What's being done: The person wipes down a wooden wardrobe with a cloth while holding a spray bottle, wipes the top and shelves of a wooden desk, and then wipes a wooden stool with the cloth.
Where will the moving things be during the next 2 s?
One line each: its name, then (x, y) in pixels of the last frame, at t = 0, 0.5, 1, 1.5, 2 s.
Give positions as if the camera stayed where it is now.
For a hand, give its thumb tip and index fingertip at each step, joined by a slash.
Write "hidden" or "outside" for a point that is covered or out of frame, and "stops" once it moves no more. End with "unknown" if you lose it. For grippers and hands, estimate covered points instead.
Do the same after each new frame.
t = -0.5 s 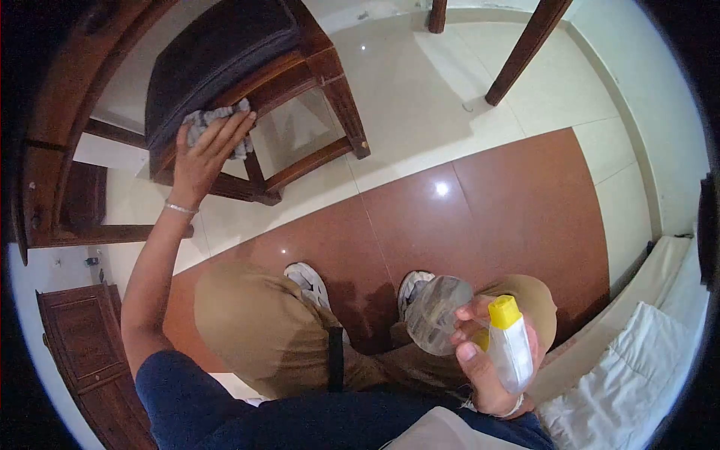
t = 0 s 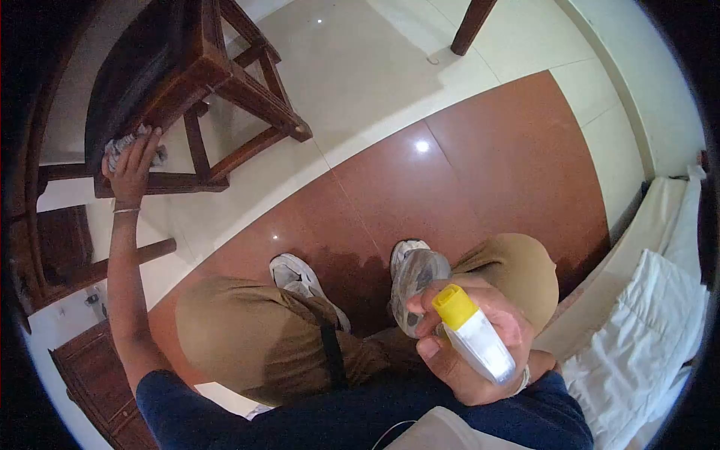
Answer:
grey cloth: (133, 151) (146, 86) (140, 89) (130, 197) hidden
clear spray bottle with yellow nozzle: (448, 315) (420, 347) (420, 252) (368, 128) hidden
wooden stool with dark cushion: (189, 96) (183, 80) (184, 41) (127, 71) (127, 71)
left hand: (148, 149)/(158, 130) (151, 99)/(172, 69) (148, 102)/(162, 72) (129, 198)/(126, 160) unknown
right hand: (417, 348)/(427, 301) (387, 373)/(397, 330) (390, 267)/(394, 217) (350, 136)/(352, 107) unknown

